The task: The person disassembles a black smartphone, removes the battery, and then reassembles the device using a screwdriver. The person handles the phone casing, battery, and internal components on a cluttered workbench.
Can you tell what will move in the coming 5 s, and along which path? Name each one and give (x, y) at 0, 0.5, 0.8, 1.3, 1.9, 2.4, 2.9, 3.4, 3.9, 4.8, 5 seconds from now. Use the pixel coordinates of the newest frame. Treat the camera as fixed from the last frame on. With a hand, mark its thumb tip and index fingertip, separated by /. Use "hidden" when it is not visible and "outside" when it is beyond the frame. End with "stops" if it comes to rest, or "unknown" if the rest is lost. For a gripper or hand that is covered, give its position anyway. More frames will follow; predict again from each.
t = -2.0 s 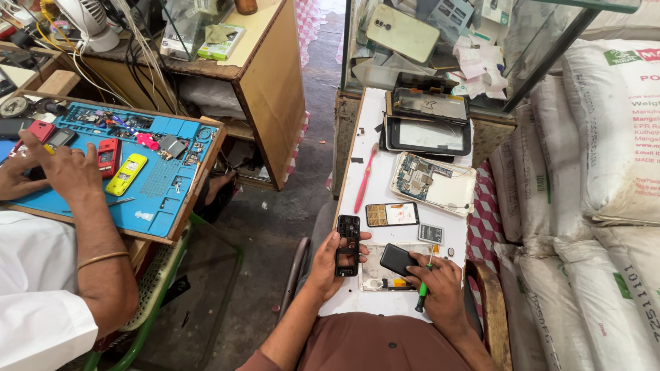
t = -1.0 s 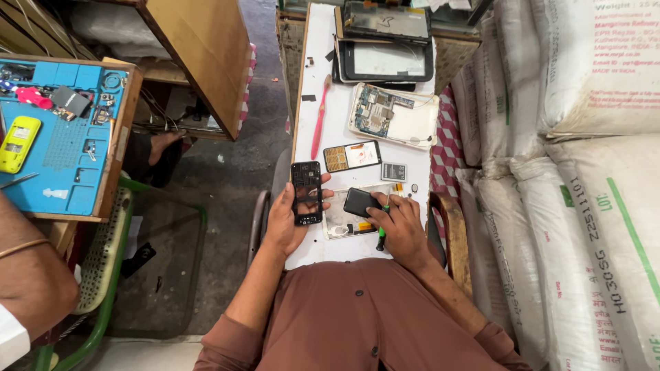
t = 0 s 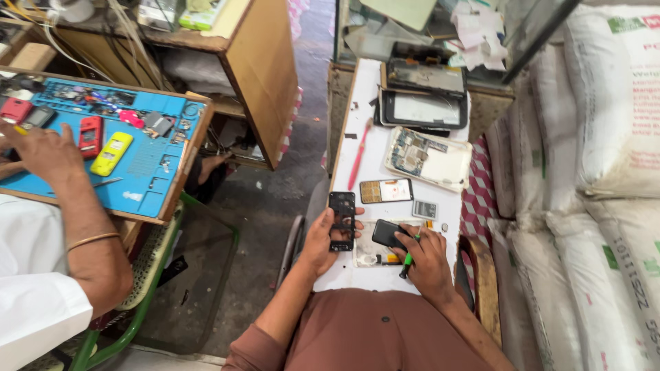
black phone housing frame: (341, 221) (343, 225) (344, 227) (346, 226) (341, 227) (387, 222) (400, 213) (404, 211) (392, 216) (397, 256) (399, 257)
black phone back cover: (391, 234) (386, 236) (387, 238) (385, 237) (397, 228) (422, 227) (404, 220) (406, 216) (422, 221) (406, 247) (403, 252)
green and black screwdriver: (409, 256) (405, 252) (405, 256) (399, 260) (417, 250) (451, 256) (431, 260) (432, 255) (454, 250) (447, 253) (443, 256)
left hand: (329, 204)/(352, 202) (332, 210)/(353, 209) (333, 212)/(354, 210) (337, 213)/(354, 210) (321, 212)/(352, 211) (391, 227)/(386, 193) (421, 224)/(392, 193) (424, 227)/(398, 193) (406, 216)/(386, 193) (402, 225)/(411, 224) (406, 239)/(411, 227)
right hand: (394, 252)/(398, 233) (392, 250)/(391, 233) (396, 253)/(392, 236) (403, 260)/(388, 238) (415, 241)/(403, 224) (436, 238)/(430, 226) (416, 245)/(412, 227) (413, 244)/(411, 223) (442, 233)/(432, 219) (421, 253)/(424, 240) (417, 263)/(419, 242)

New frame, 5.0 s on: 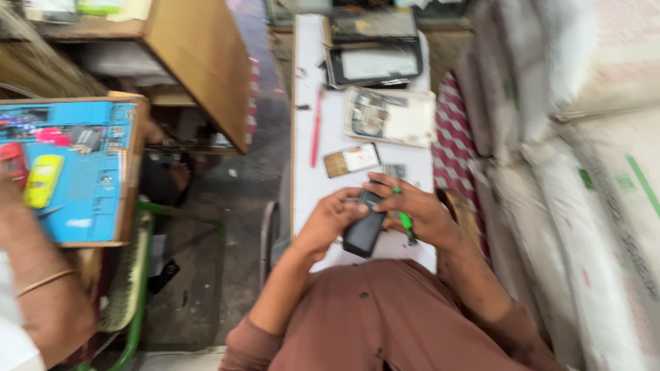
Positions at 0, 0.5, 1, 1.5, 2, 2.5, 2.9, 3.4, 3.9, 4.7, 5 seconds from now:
black phone housing frame: (362, 229) (365, 217) (370, 221) (378, 216) (380, 213) (377, 219) (377, 215) (361, 211) (361, 205) stops
black phone back cover: (365, 223) (366, 210) (371, 214) (381, 206) (382, 210) (377, 217) (377, 213) (363, 211) (363, 203) (365, 208) (374, 202)
green and black screwdriver: (404, 218) (403, 215) (406, 221) (414, 221) (414, 224) (414, 230) (416, 228) (387, 230) (393, 227) (403, 221) (407, 216)
left hand: (366, 208)/(371, 194) (365, 204)/(366, 185) (368, 200)/(370, 196) (376, 213)/(381, 198) (378, 217)/(384, 203) (378, 219)/(383, 207) (375, 217)/(379, 207) (351, 197)/(344, 202) (370, 213)/(349, 180) (370, 219)/(350, 178) (357, 211)/(342, 174)
right hand: (380, 231)/(377, 209) (381, 210)/(380, 189) (387, 215)/(384, 196) (389, 213)/(389, 194) (390, 215)/(388, 202) (389, 220)/(387, 208) (392, 218)/(391, 201) (363, 237)/(366, 200) (373, 227)/(371, 204) (380, 227)/(378, 205) (384, 219)/(383, 202)

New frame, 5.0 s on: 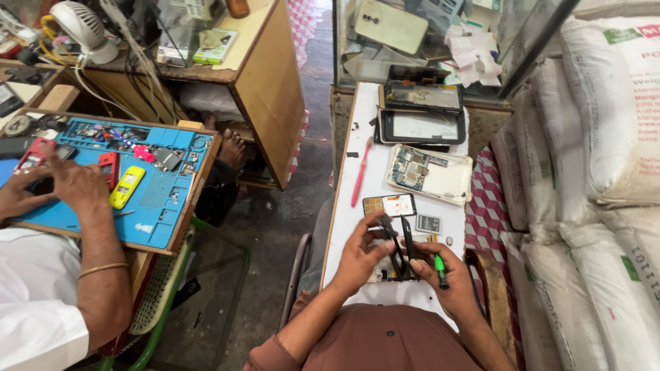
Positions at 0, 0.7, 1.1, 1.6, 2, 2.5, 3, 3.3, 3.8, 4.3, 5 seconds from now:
black phone housing frame: (393, 245) (366, 226) (358, 239) (359, 235) (367, 237) (373, 237) (371, 239) (370, 239) (386, 243) (389, 245) (399, 247)
black phone back cover: (408, 244) (460, 251) (448, 240) (434, 231) stops
green and black screwdriver: (438, 265) (483, 285) (458, 273) (436, 265) (447, 254) (442, 233) (442, 231) (456, 234) (467, 249) (451, 263) (437, 276)
gray phone battery: (428, 224) (428, 224) (428, 224) (428, 224) (428, 224) (430, 222) (428, 223) (433, 229) (441, 241) (417, 248) (406, 257)
left hand: (392, 248)/(383, 212) (348, 210)/(364, 193) (352, 223)/(365, 216) (356, 226)/(362, 221) (363, 230)/(372, 222) (366, 227)/(379, 217) (364, 230)/(377, 222) (355, 226)/(378, 221) (373, 229)/(394, 230) (391, 246)/(388, 220) (394, 253)/(401, 230)
right hand: (415, 263)/(416, 247) (471, 273)/(455, 263) (443, 263)/(436, 258) (421, 252)/(422, 239) (425, 241)/(429, 225) (428, 230)/(431, 219) (428, 231)/(430, 219) (449, 219)/(441, 210) (445, 245)/(453, 221) (434, 257)/(434, 252) (411, 274)/(412, 266)

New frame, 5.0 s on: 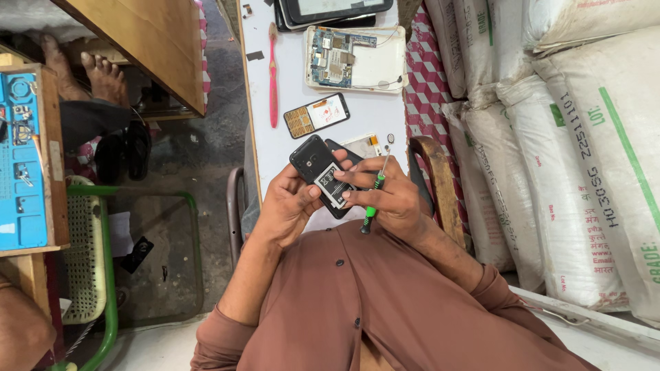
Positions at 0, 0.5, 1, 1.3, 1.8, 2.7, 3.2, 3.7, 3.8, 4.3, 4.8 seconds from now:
black phone housing frame: (324, 176) (327, 174) (326, 171) (330, 172) (331, 173) (297, 160) (285, 177) (284, 178) (285, 179) (285, 177) (282, 171)
green and black screwdriver: (374, 198) (371, 196) (375, 192) (383, 193) (434, 168) (399, 184) (410, 158) (381, 122) (378, 124) (371, 127) (355, 123)
gray phone battery: (335, 185) (336, 187) (333, 175) (336, 175) (383, 163) (374, 181) (390, 149) (367, 118) (365, 120) (357, 120) hidden
left hand: (318, 187)/(325, 153) (327, 190)/(332, 169) (322, 176)/(332, 167) (324, 177)/(335, 166) (330, 193)/(335, 178) (297, 171)/(304, 154) (282, 177)/(291, 166) (280, 175)/(292, 167) (282, 176)/(292, 167) (280, 177)/(291, 160) (265, 169)/(283, 151)
right hand: (346, 202)/(344, 194) (344, 209)/(344, 194) (346, 191)/(346, 178) (356, 186)/(352, 176) (414, 155)/(414, 144) (374, 186)/(374, 163) (390, 150)/(392, 130) (372, 117)/(366, 98) (368, 118)/(364, 102) (358, 122)/(355, 111) (347, 126)/(335, 109)

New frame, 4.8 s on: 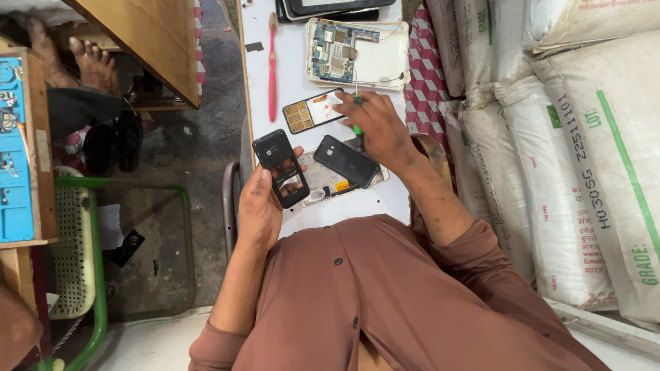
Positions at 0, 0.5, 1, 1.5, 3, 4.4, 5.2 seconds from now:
black phone housing frame: (282, 168) (275, 169) (277, 170) (278, 170) (288, 164) (299, 169) (321, 178)
green and black screwdriver: (357, 120) (343, 116) (345, 117) (349, 111) (407, 154) (413, 157) (386, 162)
phone front panel with keypad: (316, 110) (312, 113) (313, 117) (318, 116) (358, 181) (362, 164) (350, 172)
left hand: (264, 166)/(283, 147) (256, 166)/(277, 148) (260, 166)/(280, 151) (269, 169)/(285, 155) (281, 159)/(289, 147) (310, 183)/(287, 138) (341, 200)/(327, 149)
right hand: (348, 122)/(336, 105) (331, 126)/(326, 104) (334, 132)/(328, 107) (343, 121)/(330, 99) (381, 154)/(385, 145) (386, 150)/(393, 141) (359, 161)/(366, 147)

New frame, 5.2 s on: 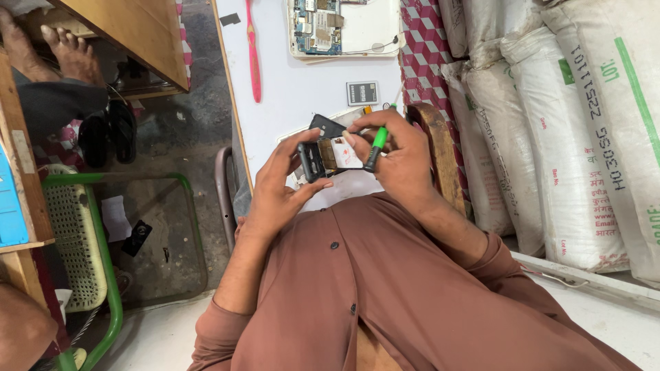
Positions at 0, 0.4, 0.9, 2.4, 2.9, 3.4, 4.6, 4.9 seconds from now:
black phone housing frame: (310, 162) (323, 163) (318, 158) (334, 166) (342, 161) (334, 165) (338, 172) (309, 147)
green and black screwdriver: (379, 139) (356, 147) (360, 150) (365, 157) (370, 159) (376, 165) (378, 177) (369, 159)
phone front panel with keypad: (339, 154) (335, 158) (325, 157) (338, 168) (345, 164) (336, 170) (340, 175) (328, 171)
left hand: (334, 184)/(313, 129) (345, 187)/(323, 135) (341, 182)/(316, 125) (329, 185)/(333, 130) (330, 171)/(334, 147) (322, 172)/(323, 154) (330, 178)/(327, 161) (300, 156)/(295, 144)
right hand: (349, 140)/(357, 124) (327, 144)/(334, 132) (330, 165)/(332, 141) (332, 177)/(338, 147) (334, 173)/(347, 153) (340, 182)/(345, 153) (339, 182)/(344, 157) (339, 175)/(339, 144)

